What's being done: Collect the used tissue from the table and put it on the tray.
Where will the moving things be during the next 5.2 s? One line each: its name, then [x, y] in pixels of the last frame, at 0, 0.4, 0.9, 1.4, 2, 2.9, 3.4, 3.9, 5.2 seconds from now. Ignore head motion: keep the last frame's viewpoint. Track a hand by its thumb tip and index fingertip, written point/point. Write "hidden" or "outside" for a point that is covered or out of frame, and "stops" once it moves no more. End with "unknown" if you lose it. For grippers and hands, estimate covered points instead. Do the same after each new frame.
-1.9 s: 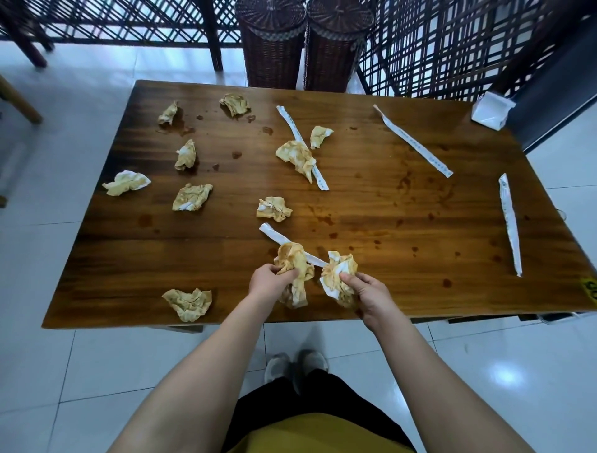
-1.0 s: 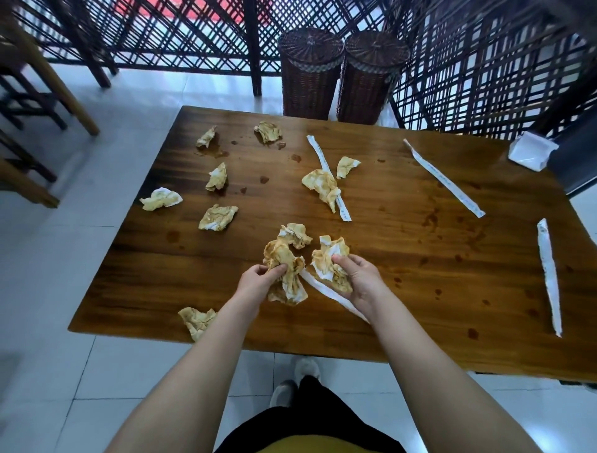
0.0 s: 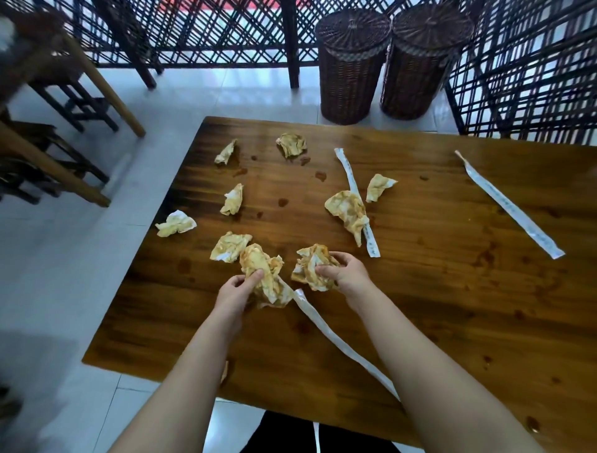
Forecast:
bunch of stained crumpled tissues: [266, 275] [258, 264] [252, 262] [259, 264] [278, 249] [344, 215] [353, 212] [349, 216] [337, 193]
bunch of stained crumpled tissues: [315, 266] [309, 267] [307, 270] [307, 269] [324, 252] [399, 223] [418, 227] [418, 230] [396, 187]
left hand: [264, 271]/[254, 277] [255, 258]/[248, 259] [247, 257]/[244, 258] [256, 258]/[253, 262] [276, 243]/[272, 246] [344, 208]/[332, 218] [360, 204]/[344, 212] [356, 210]/[341, 217] [340, 185]/[328, 189]
right hand: [311, 270]/[323, 255] [305, 268]/[324, 262] [301, 269]/[323, 264] [300, 267]/[322, 266] [308, 242]/[336, 253] [388, 218]/[392, 226] [413, 218]/[415, 228] [413, 221]/[415, 231] [391, 179]/[396, 190]

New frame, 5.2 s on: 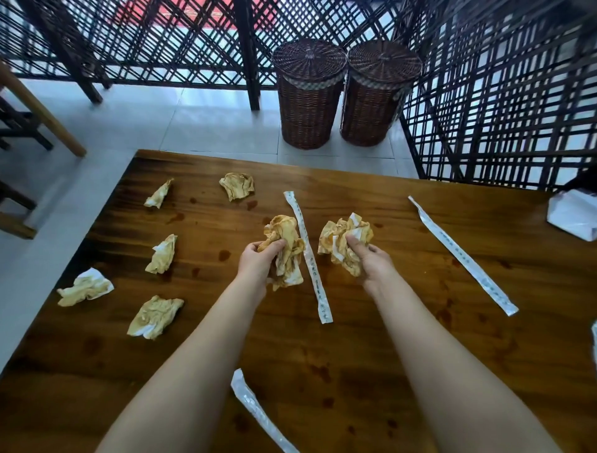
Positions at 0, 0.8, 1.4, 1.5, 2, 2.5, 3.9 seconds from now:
bunch of stained crumpled tissues: [284, 249] [281, 243] [272, 248] [271, 248] [240, 258] [193, 312] outside
bunch of stained crumpled tissues: [348, 243] [326, 234] [338, 235] [342, 235] [297, 259] [261, 311] outside
left hand: [286, 241]/[273, 245] [283, 235]/[268, 239] [274, 240]/[260, 242] [271, 239]/[258, 241] [239, 247]/[229, 250] [193, 299]/[181, 297] outside
right hand: [341, 236]/[349, 244] [319, 232]/[329, 235] [332, 230]/[347, 236] [337, 229]/[351, 234] [291, 256]/[300, 259] [255, 305]/[267, 305] outside

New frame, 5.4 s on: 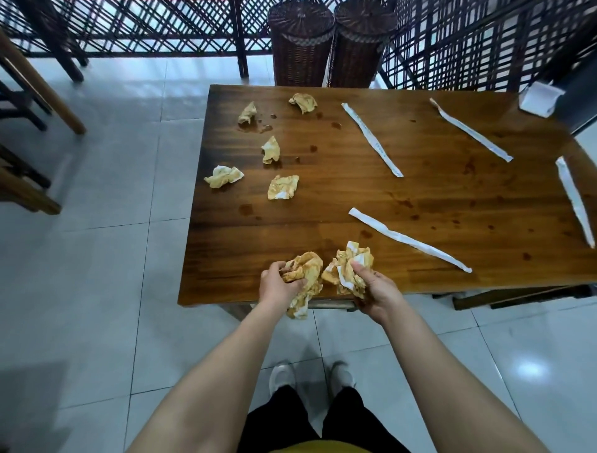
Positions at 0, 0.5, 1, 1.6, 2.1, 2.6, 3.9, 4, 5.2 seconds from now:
bunch of stained crumpled tissues: [303, 281] [314, 288] [305, 278] [282, 266] [272, 246] [254, 205] [242, 194] [240, 192] [223, 174]
bunch of stained crumpled tissues: [349, 268] [356, 272] [351, 268] [329, 252] [315, 222] [291, 189] [281, 187] [282, 184] [269, 176]
left hand: [305, 278]/[284, 262] [318, 284]/[299, 276] [309, 273]/[292, 269] [285, 256]/[271, 260] [272, 236]/[259, 240] [254, 195]/[244, 204] [241, 185]/[229, 195] [239, 183]/[229, 193] [221, 168]/[217, 175]
right hand: [345, 263]/[347, 269] [353, 266]/[356, 272] [349, 263]/[353, 268] [325, 245]/[327, 253] [313, 216]/[320, 221] [288, 188]/[293, 192] [278, 180]/[292, 185] [280, 177]/[295, 184] [263, 168]/[275, 180]

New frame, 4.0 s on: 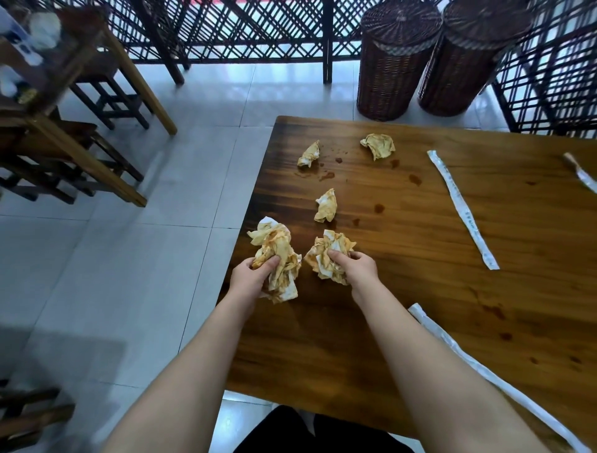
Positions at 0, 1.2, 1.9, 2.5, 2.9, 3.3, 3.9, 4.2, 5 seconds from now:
bunch of stained crumpled tissues: [278, 263] [265, 236] [276, 235] [269, 231] [264, 236] [270, 227] [276, 205] [275, 202] [294, 193]
bunch of stained crumpled tissues: [330, 256] [314, 250] [317, 250] [309, 244] [312, 243] [322, 225] [322, 202] [318, 209] [332, 200]
left hand: [278, 256]/[267, 259] [263, 232]/[260, 233] [274, 229]/[267, 229] [266, 225]/[262, 226] [261, 232]/[258, 232] [269, 222]/[261, 221] [277, 202]/[268, 205] [275, 198]/[266, 201] [294, 191]/[285, 192]
right hand: [328, 251]/[346, 253] [308, 244]/[322, 253] [311, 243]/[324, 252] [305, 238]/[314, 245] [307, 238]/[318, 243] [316, 221]/[336, 225] [313, 193]/[349, 194] [310, 202]/[330, 203] [324, 195]/[336, 199]

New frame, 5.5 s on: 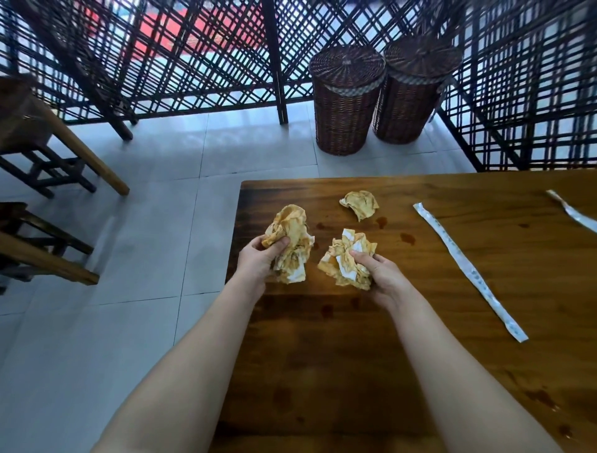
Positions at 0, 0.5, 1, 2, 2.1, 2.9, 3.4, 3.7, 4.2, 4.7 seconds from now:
bunch of stained crumpled tissues: [290, 243] [292, 223] [295, 229] [316, 211] [317, 211] [314, 214] [325, 241] [319, 286] [298, 397] outside
bunch of stained crumpled tissues: [348, 260] [352, 242] [345, 242] [366, 210] [363, 205] [359, 204] [376, 242] [379, 297] [390, 444] outside
left hand: [289, 239]/[278, 236] [292, 217]/[276, 218] [299, 222]/[282, 227] [317, 206]/[305, 207] [318, 206]/[308, 208] [313, 209]/[305, 211] [326, 239]/[315, 237] [321, 284]/[306, 276] [296, 402]/[289, 384] outside
right hand: [346, 255]/[349, 254] [351, 236]/[351, 237] [344, 236]/[345, 237] [363, 205]/[369, 205] [359, 199]/[363, 200] [353, 198]/[362, 197] [371, 235]/[378, 235] [373, 289]/[381, 287] [387, 436]/[401, 435] outside

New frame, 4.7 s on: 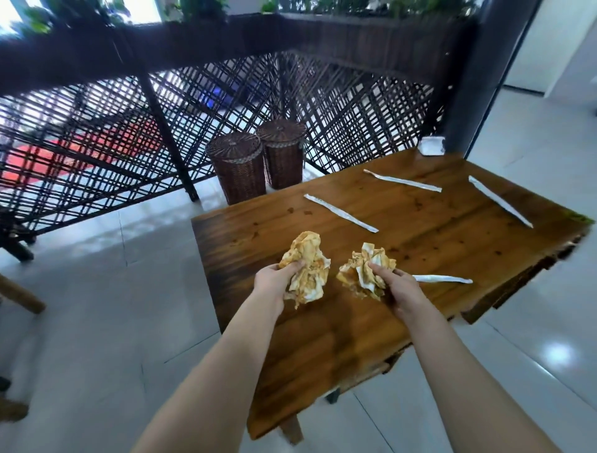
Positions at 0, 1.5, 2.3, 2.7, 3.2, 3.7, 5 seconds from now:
bunch of stained crumpled tissues: [306, 268] outside outside outside outside outside [581, 161]
bunch of stained crumpled tissues: [367, 271] outside outside outside outside outside outside
left hand: [306, 263]/[295, 268] outside outside outside outside outside [582, 159]/[577, 163]
right hand: [364, 265]/[369, 269] outside outside outside outside outside outside

